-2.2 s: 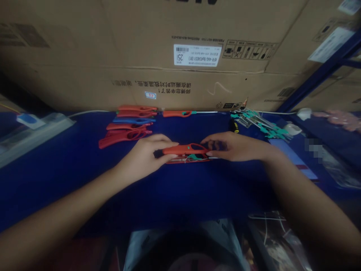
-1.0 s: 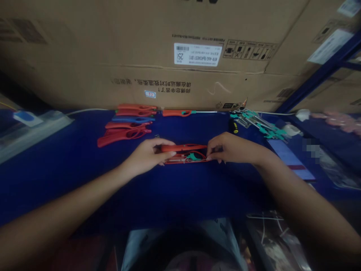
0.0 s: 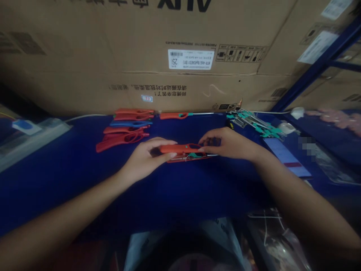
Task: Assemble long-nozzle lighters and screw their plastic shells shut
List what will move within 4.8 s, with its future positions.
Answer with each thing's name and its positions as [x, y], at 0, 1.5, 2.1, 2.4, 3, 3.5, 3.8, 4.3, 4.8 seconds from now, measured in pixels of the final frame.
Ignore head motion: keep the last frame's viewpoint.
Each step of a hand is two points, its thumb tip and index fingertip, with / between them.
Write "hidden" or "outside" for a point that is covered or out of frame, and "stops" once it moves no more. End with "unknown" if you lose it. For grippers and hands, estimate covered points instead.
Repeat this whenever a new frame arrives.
red plastic shell half: [182, 148] [184, 156] [183, 156] [184, 154] [183, 150] [182, 151] [182, 153] [181, 151] [174, 145]
left hand: [177, 154]/[176, 144] [177, 161]/[181, 152] [175, 162]/[179, 152] [172, 161]/[178, 151] [174, 157]/[177, 152] [173, 157]/[177, 150] [174, 159]/[177, 152] [176, 157]/[178, 151] [168, 145]/[171, 140]
right hand: [199, 151]/[199, 147] [195, 160]/[189, 151] [196, 158]/[192, 151] [197, 157]/[190, 150] [197, 155]/[191, 153] [197, 154]/[194, 153] [197, 157]/[196, 156] [196, 154]/[193, 153] [208, 150]/[204, 147]

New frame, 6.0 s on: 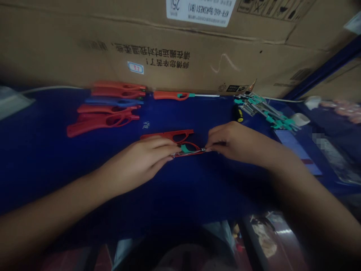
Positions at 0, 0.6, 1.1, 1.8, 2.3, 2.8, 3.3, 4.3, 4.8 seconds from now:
red long-nozzle lighter body: [186, 151] [185, 155] [181, 161] [178, 161] [178, 161] [178, 161] [176, 161] [168, 158] [170, 157]
left hand: [172, 158]/[183, 154] [170, 159]/[180, 156] [177, 162]/[179, 161] [178, 166]/[181, 163] [178, 167]/[181, 164] [176, 165]/[179, 164] [175, 168]/[179, 163] [156, 143]/[161, 136] [158, 137]/[164, 130]
right hand: [210, 147]/[209, 154] [205, 153]/[204, 158] [199, 160]/[195, 161] [190, 166]/[189, 167] [190, 166]/[190, 170] [188, 166]/[192, 169] [186, 166]/[193, 168] [189, 159]/[192, 161] [193, 139]/[180, 123]

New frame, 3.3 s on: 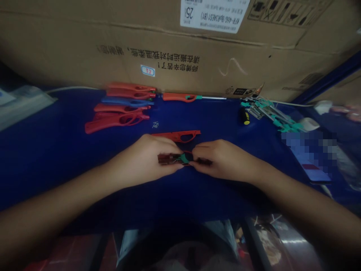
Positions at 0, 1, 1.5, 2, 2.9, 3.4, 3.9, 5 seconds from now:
red plastic shell half: [176, 136] [174, 136] [176, 131] [178, 151] [181, 152] [182, 145] [184, 134] [181, 138]
red long-nozzle lighter body: [184, 159] [176, 156] [178, 155] [179, 158] [181, 157] [184, 149] [185, 139] [184, 141]
left hand: [183, 166]/[187, 161] [165, 141]/[170, 135] [169, 136]/[174, 129] [170, 161]/[176, 153] [167, 160]/[170, 153] [177, 152]/[177, 146] [177, 141]/[175, 140] [176, 147]/[173, 143]
right hand: [194, 164]/[199, 167] [196, 158]/[199, 161] [201, 138]/[189, 123] [190, 159]/[185, 145] [194, 160]/[191, 152] [195, 151]/[196, 148] [199, 138]/[199, 135] [202, 144]/[201, 139]

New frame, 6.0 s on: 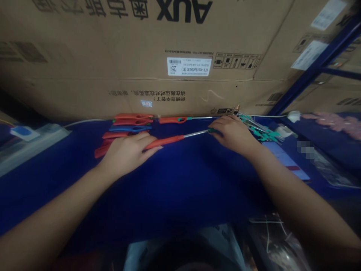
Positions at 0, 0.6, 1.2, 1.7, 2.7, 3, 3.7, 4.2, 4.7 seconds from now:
red plastic shell half: [161, 141] [170, 155] [174, 162] [179, 159] [182, 175] [182, 176] [194, 172] stops
red long-nozzle lighter body: [167, 142] [175, 157] [178, 164] [184, 160] [185, 172] [185, 173] [197, 169] stops
black and yellow screwdriver: [229, 131] [229, 131] [229, 131] [215, 137] [177, 154] [176, 156] [202, 124] [199, 137] [198, 138]
small green nozzle collar: [211, 131] [191, 151] [192, 161] [198, 154] hidden hidden [218, 166] hidden hidden
tiny metal screw: hidden hidden hidden hidden hidden hidden [177, 155] [176, 162] [176, 164]
left hand: [159, 147]/[155, 142] [173, 162]/[166, 164] [174, 167]/[171, 166] [171, 165]/[176, 154] [178, 182]/[173, 174] [178, 182]/[173, 173] [183, 180]/[182, 167] [180, 166]/[178, 159] [178, 162]/[179, 171]
right hand: [212, 132]/[209, 130] [192, 154]/[189, 150] [191, 162]/[191, 163] [213, 139]/[207, 137] [188, 157]/[177, 151] [186, 159]/[174, 151] [216, 101]/[207, 114] [208, 115]/[201, 129] [209, 116]/[200, 128]

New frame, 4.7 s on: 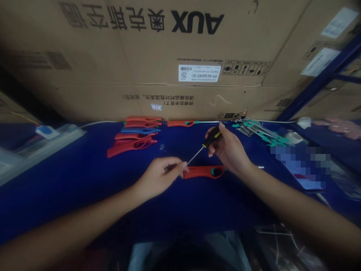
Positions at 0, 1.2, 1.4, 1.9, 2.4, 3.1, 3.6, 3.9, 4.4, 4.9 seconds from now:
red long-nozzle lighter body: [206, 172] [206, 172] [206, 172] [206, 172] [206, 172] [201, 171] [199, 171] [200, 171] [202, 172] [203, 172]
black and yellow screwdriver: [209, 141] [211, 138] [211, 139] [211, 140] [204, 134] [200, 140] [197, 145] [197, 144] [201, 147] [199, 150]
left hand: [187, 164]/[187, 173] [186, 165]/[188, 159] [189, 168]/[189, 166] [189, 167]/[188, 167] [192, 173]/[192, 173] [191, 180]/[191, 162] [188, 178]/[193, 165] [188, 179]/[192, 166] [192, 183]/[193, 169] [191, 184]/[198, 170]
right hand: [219, 120]/[210, 132] [225, 119]/[214, 130] [223, 119]/[213, 131] [224, 119]/[213, 131] [199, 138]/[196, 120] [195, 154]/[202, 123] [192, 159]/[197, 132] [195, 157]/[195, 129] [195, 154]/[189, 131] [201, 152]/[191, 132]

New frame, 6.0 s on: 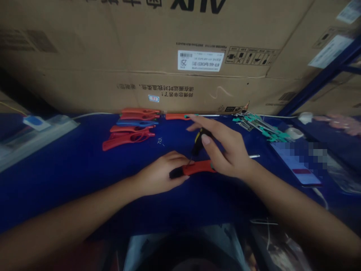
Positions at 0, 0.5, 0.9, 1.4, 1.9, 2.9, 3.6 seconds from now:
right hand: [202, 141]/[190, 120] [198, 143]/[185, 124] [193, 151]/[185, 129] [195, 151]/[184, 131] [196, 151]/[181, 129] [199, 144]/[185, 123] [207, 147]/[184, 134]

